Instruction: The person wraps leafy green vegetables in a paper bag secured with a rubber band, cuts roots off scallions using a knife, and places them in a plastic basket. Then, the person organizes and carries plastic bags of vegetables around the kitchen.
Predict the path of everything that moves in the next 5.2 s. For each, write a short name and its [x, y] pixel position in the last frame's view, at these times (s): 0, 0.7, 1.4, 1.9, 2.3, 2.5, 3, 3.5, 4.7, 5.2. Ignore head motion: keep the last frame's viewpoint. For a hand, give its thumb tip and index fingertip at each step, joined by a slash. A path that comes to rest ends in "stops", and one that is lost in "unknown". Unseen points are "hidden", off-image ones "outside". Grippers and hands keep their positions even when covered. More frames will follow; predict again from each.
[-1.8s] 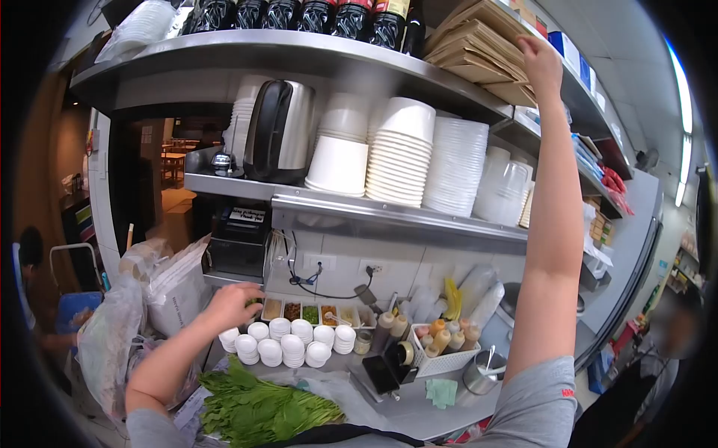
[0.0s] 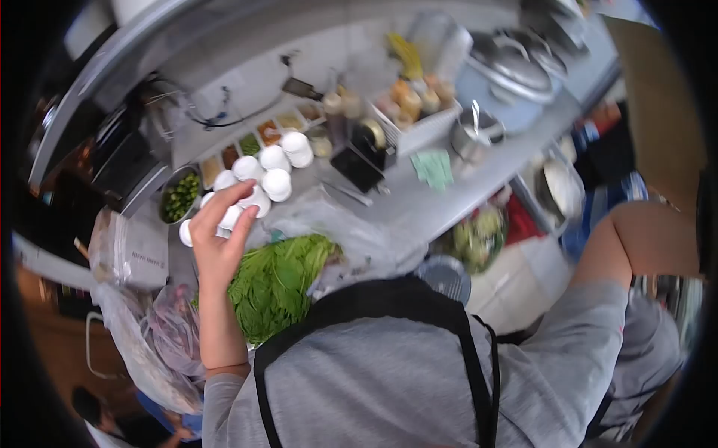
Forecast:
brown paper bag: [660, 146] [405, 184] [426, 175] [435, 180] [472, 197] [482, 200] [459, 255] [455, 203] [474, 255] [444, 310]
left hand: [254, 209]/[248, 186] [358, 164]/[359, 159] [401, 203]/[395, 157] [389, 170]/[389, 167] [430, 164]/[435, 158] [438, 150]/[444, 142] [426, 203]/[435, 198] [420, 117]/[404, 114] [427, 187]/[449, 119] [379, 259]/[394, 202]

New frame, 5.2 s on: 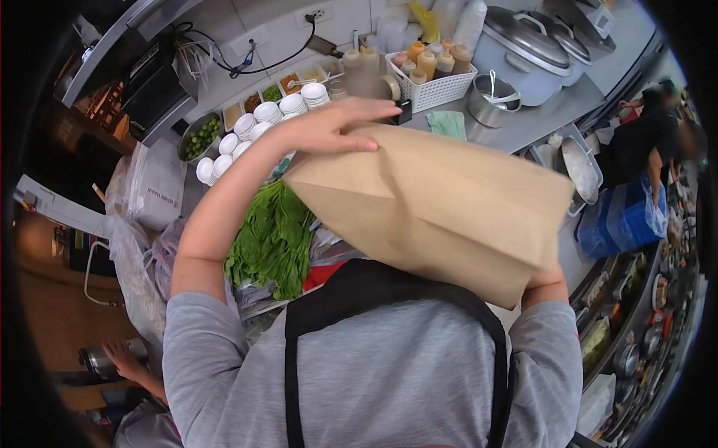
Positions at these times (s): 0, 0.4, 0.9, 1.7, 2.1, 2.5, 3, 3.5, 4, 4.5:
brown paper bag: [435, 207] [423, 213] [429, 183] [447, 153] [446, 168] [433, 105] [430, 114] [410, 126] stops
mint green cloth: [447, 125] [447, 125] [447, 125] [447, 125] [447, 125] [447, 125] [447, 125] [447, 125] [461, 117] [482, 154]
left hand: [373, 156]/[393, 110] [361, 181]/[378, 129] [343, 114]/[347, 104] [428, 124]/[423, 121] [417, 119]/[409, 120] [372, 138]/[377, 143] [428, 180]/[425, 163] [400, 162]/[392, 160] [427, 199]/[419, 172] [430, 200]/[424, 174]
right hand: [410, 232]/[410, 166] [418, 255]/[422, 187] [437, 220]/[418, 180] [520, 80]/[518, 70] [544, 112]/[542, 110] [486, 188]/[475, 135] [478, 164]/[474, 157] [450, 149]/[455, 148] [464, 129]/[463, 128] [495, 158]/[490, 150]

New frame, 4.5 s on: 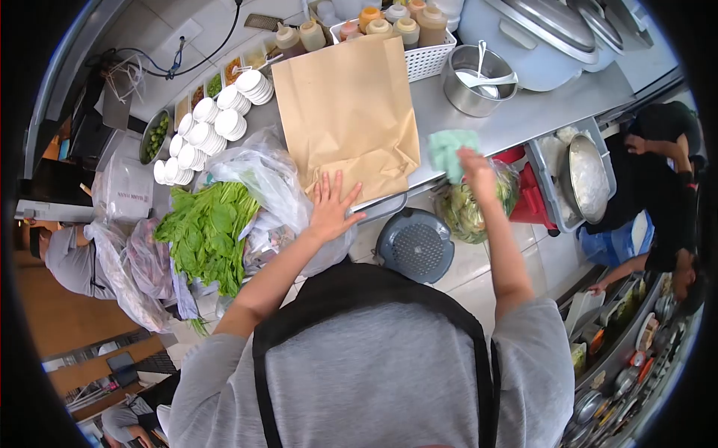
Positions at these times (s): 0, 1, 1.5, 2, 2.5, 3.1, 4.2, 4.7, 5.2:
brown paper bag: [348, 115] [360, 112] [313, 129] stops
mint green cloth: [452, 152] [491, 132] stops
large clear plastic bag: [275, 202] [261, 216] [263, 199] [260, 211] stops
left hand: [364, 215]/[359, 183] [248, 206]/[238, 197] [213, 175]/[215, 170] [216, 181]/[216, 176] [233, 196]/[226, 179] [223, 197]/[226, 182] [233, 198]/[231, 186] [230, 201]/[231, 188] [230, 181]/[236, 187]
right hand: [466, 163]/[460, 151] [389, 152]/[396, 128] [251, 238]/[244, 228] [252, 208]/[253, 197] [254, 207]/[262, 201] [222, 211]/[235, 202] [233, 215]/[236, 208] [235, 215]/[236, 208] [229, 217]/[232, 209]

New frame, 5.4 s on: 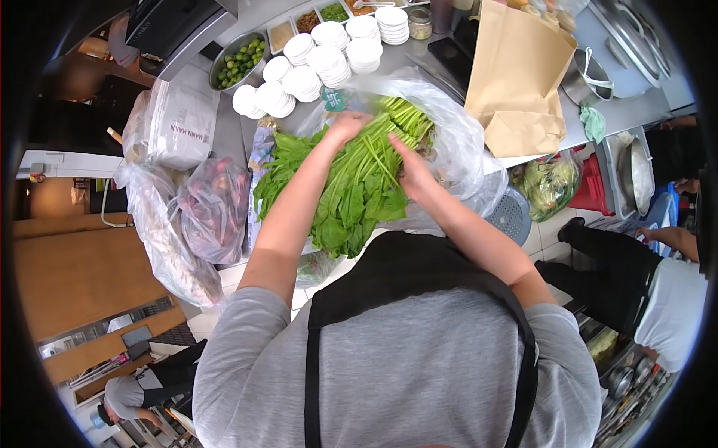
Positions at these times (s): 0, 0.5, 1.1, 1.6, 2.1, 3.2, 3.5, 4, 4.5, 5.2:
left hand: [371, 115]/[369, 120] [372, 122]/[374, 114] [368, 113]/[364, 113] [366, 113]/[369, 113] [380, 135]/[368, 127] [361, 136]/[361, 122] [331, 148]/[342, 125] [367, 117]/[368, 122] [368, 118]/[372, 118] [360, 157]/[366, 125]
right hand: [389, 139]/[384, 137] [379, 142]/[379, 139] [380, 141]/[379, 136] [380, 143]/[380, 137] [376, 139]/[373, 135] [357, 146]/[366, 130] [330, 161]/[360, 128] [374, 149]/[370, 143] [373, 148]/[368, 143] [363, 149]/[362, 137]

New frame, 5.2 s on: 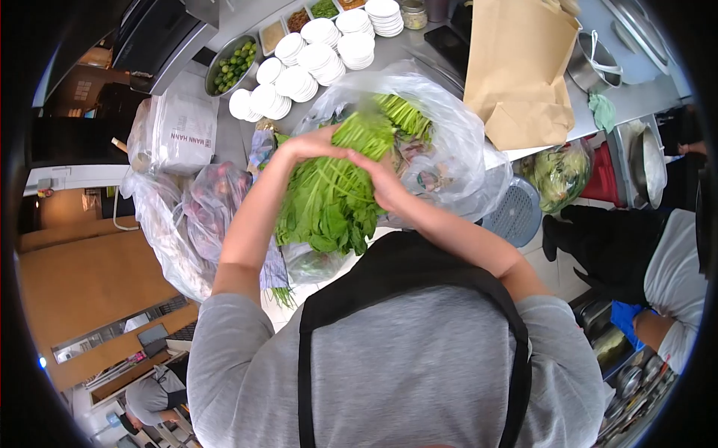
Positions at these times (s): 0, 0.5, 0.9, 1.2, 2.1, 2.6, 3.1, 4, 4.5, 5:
large bunch of leafy greens: [333, 186] [309, 185] [320, 189] [340, 183] [321, 188] [332, 185] [336, 184] [326, 187] [259, 152] [319, 62]
left hand: [352, 158]/[360, 124] [302, 194]/[304, 142] [311, 188]/[317, 129] [351, 95]/[361, 120] [314, 173]/[308, 114] [334, 161]/[327, 112] [336, 107]/[348, 105] [342, 193]/[320, 114] [230, 134]/[208, 71] unknown
right hand: [352, 152]/[353, 137] [290, 191]/[328, 132] [314, 176]/[339, 127] [372, 150]/[362, 140] [311, 173]/[324, 122] [335, 172]/[337, 127] [341, 163]/[345, 131] [318, 165]/[336, 118] [157, 123]/[199, 22] unknown

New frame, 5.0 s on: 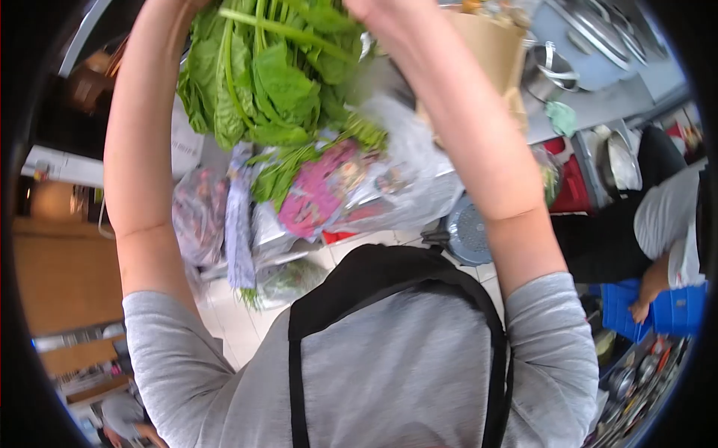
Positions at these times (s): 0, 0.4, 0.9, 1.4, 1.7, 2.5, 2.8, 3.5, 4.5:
large bunch of leafy greens: [273, 62] [493, 41] [479, 98] [480, 85] [477, 80] [476, 83] [474, 82] [459, 91] [459, 91]
small bunch of leafy greens: [286, 166] [286, 166] [286, 166] [286, 166] [286, 166] [286, 166] [286, 166] [286, 166] [241, 171]
left hand: outside [535, 40]/[542, 12] [514, 109]/[517, 89] [503, 112]/[519, 79] [488, 101]/[509, 75] [501, 110]/[506, 73] [496, 106]/[504, 72] [359, 134]/[349, 117] [230, 179]/[233, 165]
right hand: outside [572, 28]/[554, 12] [534, 94]/[519, 87] [530, 78]/[514, 77] [544, 98]/[531, 94] [507, 108]/[505, 104] [521, 128]/[517, 123] [520, 107]/[518, 99] [336, 153]/[330, 148]

